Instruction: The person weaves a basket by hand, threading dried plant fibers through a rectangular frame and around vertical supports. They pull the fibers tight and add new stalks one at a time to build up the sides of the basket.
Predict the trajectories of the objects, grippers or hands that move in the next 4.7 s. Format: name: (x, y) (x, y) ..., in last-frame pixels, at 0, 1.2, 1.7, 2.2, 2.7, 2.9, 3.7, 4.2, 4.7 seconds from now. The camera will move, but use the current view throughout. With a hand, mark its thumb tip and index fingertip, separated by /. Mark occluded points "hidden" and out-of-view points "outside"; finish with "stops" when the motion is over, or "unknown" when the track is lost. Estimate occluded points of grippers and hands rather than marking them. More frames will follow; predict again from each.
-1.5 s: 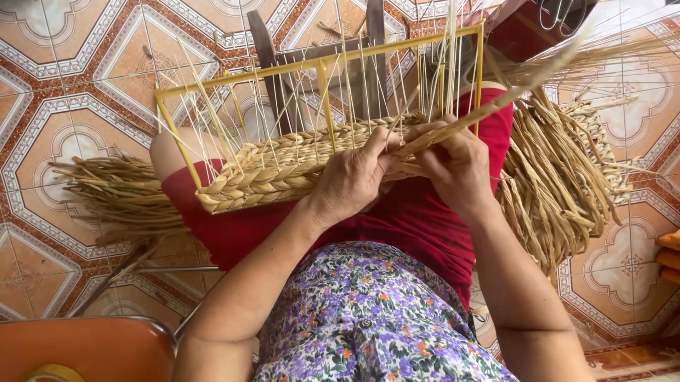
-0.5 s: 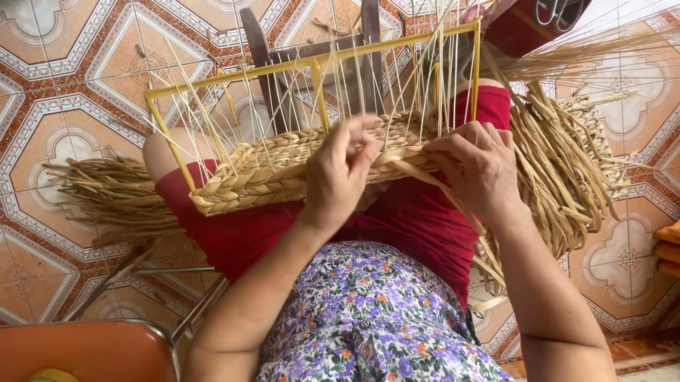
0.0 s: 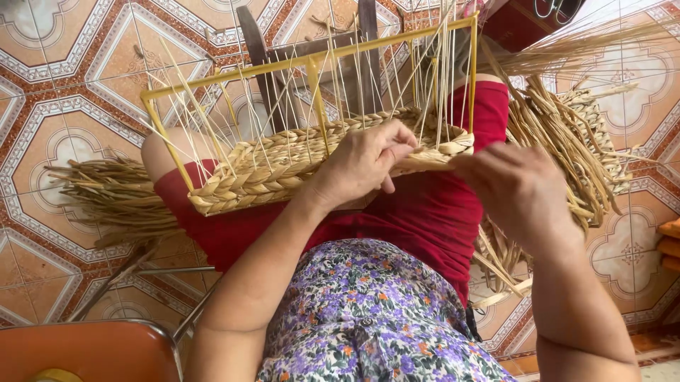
left hand: (412, 146)/(412, 147) (419, 133)/(421, 136) (420, 140)/(416, 131) (426, 147)/(425, 140) (418, 145)/(428, 145) (426, 146)/(425, 145) (430, 136)/(427, 137) (420, 121)/(417, 117) (454, 145)/(449, 141)
right hand: (457, 178)/(458, 171) (480, 148)/(481, 139) (442, 184)/(449, 174) (450, 140)/(450, 125) (471, 148)/(470, 142) (487, 139)/(482, 129) (493, 137)/(476, 124) (479, 142)/(479, 138) (483, 140)/(486, 130)

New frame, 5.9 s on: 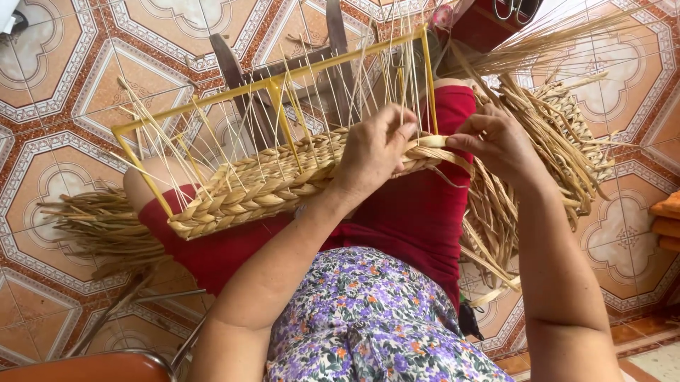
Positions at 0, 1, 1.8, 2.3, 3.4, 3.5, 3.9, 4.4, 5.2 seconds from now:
woven basket with yellow rectangular frame: (289, 156) (286, 157) (285, 156) (286, 157) (369, 148) (349, 162) (336, 173) (319, 188) (310, 193)
left hand: (412, 125)/(413, 123) (424, 135)/(413, 139) (389, 119)/(394, 112) (430, 144)/(433, 115) (185, 244)/(183, 238) (202, 272)/(201, 263) (237, 277)/(218, 261) (234, 260)/(224, 254) (244, 256)/(228, 255)
right hand: (451, 143)/(458, 139) (437, 115)/(426, 96) (470, 114)/(464, 113) (458, 157)/(456, 149) (470, 167)/(438, 121) (451, 175)/(423, 139) (431, 208)/(438, 161) (331, 330)/(309, 324) (265, 280)/(228, 269)

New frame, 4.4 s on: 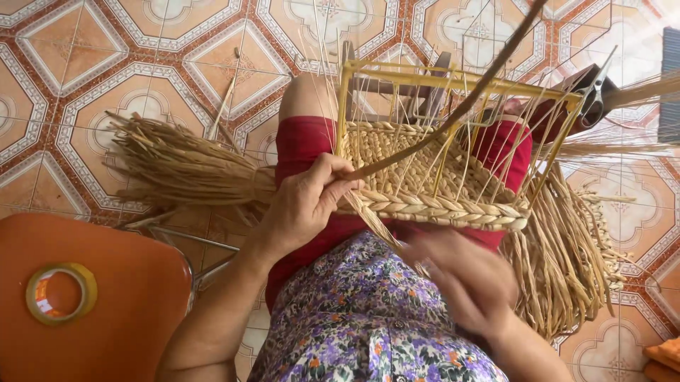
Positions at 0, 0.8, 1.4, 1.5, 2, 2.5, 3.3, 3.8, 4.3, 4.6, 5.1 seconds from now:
woven basket with yellow rectangular frame: (430, 161) (428, 159) (433, 153) (433, 138) (441, 138) (433, 137) (428, 148) stops
single dried plant stalk: hidden hidden hidden hidden hidden (537, 231) (564, 203) (526, 246) (467, 218) (487, 222) (469, 215)
left hand: (351, 182)/(345, 172) (364, 180)/(355, 172) (358, 177)/(367, 171) (331, 147)/(333, 135) (329, 151)/(332, 151) (319, 151)/(322, 145) (308, 156)/(306, 142) (396, 243)/(401, 211) (358, 196)/(357, 184) (357, 174)/(351, 161) (352, 193)/(346, 182)
right hand: (439, 262)/(420, 251) (404, 195)/(397, 165) (451, 221)/(439, 218) (515, 221)/(503, 216) (521, 219)/(526, 217) (530, 226)/(535, 223) (554, 204)/(553, 198) (534, 267)/(530, 260) (418, 223)/(423, 212) (383, 186)/(389, 172) (361, 186)/(365, 174)

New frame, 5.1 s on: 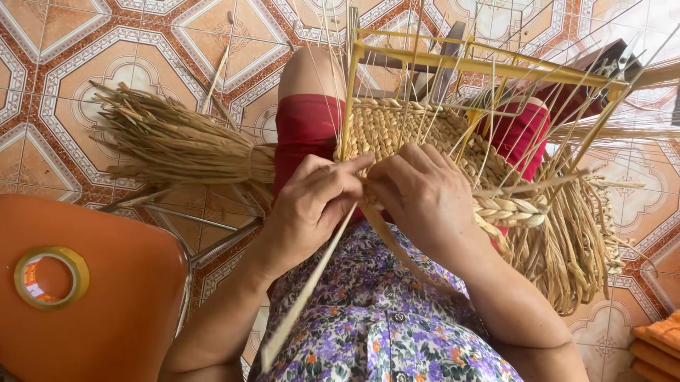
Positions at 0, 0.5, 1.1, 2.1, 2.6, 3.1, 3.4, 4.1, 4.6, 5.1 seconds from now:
woven basket with yellow rectangular frame: (441, 146) (442, 147) (438, 149) (439, 150) (435, 148) (435, 147) (433, 145) (431, 149) (422, 147) (423, 146)
single dried plant stalk: (487, 226) (484, 247) (442, 230) (429, 224) (527, 185) (534, 206) (489, 211) hidden hidden hidden
left hand: (362, 198)/(357, 188) (384, 198)/(394, 177) (380, 173)/(376, 168) (396, 183)/(397, 177) (400, 193)/(392, 186) (409, 181)/(403, 181) (407, 174)/(402, 175) (431, 194)/(415, 188) (408, 185)/(407, 178) (439, 190)/(436, 174)
right hand: (371, 190)/(376, 178) (444, 240)/(439, 227) (482, 171)/(473, 179) (433, 239)/(442, 233) (427, 191)/(435, 195) (466, 214)/(469, 193) (457, 214)/(467, 208) (503, 209)/(506, 188) (467, 182)/(463, 189) (457, 215)/(473, 191)

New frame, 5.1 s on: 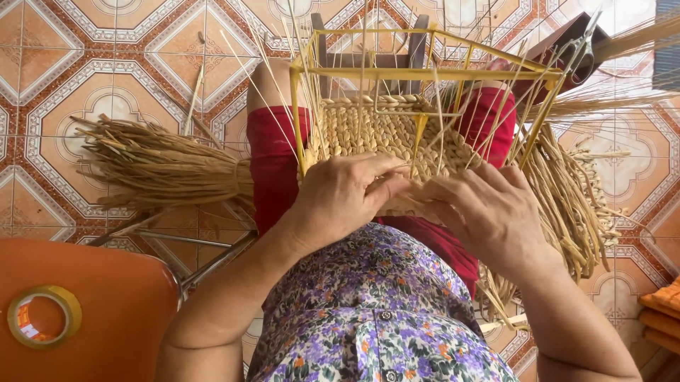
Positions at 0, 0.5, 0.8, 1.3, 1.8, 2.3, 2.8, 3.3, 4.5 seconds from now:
left hand: (406, 185)/(402, 170) (393, 191)/(384, 164) (399, 168)/(391, 159) (416, 218)/(402, 212) (411, 177)/(407, 178) (385, 169)/(392, 151) (365, 214)/(353, 185) (370, 219)/(368, 180) (408, 199)/(439, 182)
right hand: (428, 207)/(440, 182) (439, 228)/(449, 209) (442, 244)/(448, 234) (408, 192)/(425, 173) (434, 163)/(423, 146) (458, 181)/(448, 147) (527, 208)/(522, 188) (528, 223)/(507, 216) (478, 255)/(467, 255)

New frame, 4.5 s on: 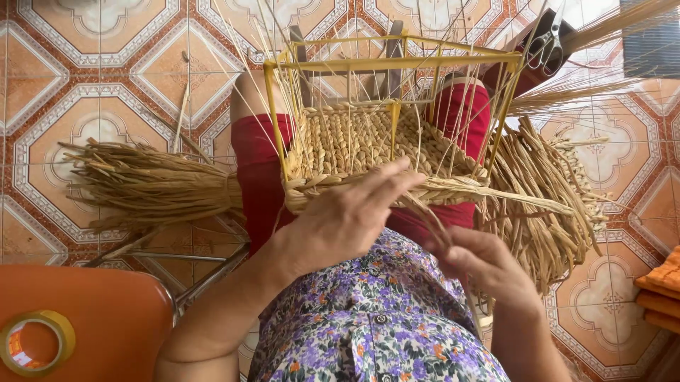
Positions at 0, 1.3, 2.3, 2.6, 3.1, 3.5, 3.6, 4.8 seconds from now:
woven basket with yellow rectangular frame: (377, 142) (377, 136) (374, 134) (373, 136) (370, 135) (371, 131) stops
left hand: (387, 196)/(414, 178) (435, 181)/(442, 173) (422, 180)/(423, 173) (423, 170)/(418, 171) (437, 168)/(434, 174) (397, 157)/(394, 143) (419, 168)/(410, 143) (440, 172)/(437, 173)
right hand: (462, 247)/(453, 248) (447, 190)/(462, 175) (440, 173)/(444, 149) (515, 166)/(497, 165) (479, 202)/(484, 179) (496, 197)/(509, 185) (456, 218)/(476, 195) (457, 188)/(476, 171)

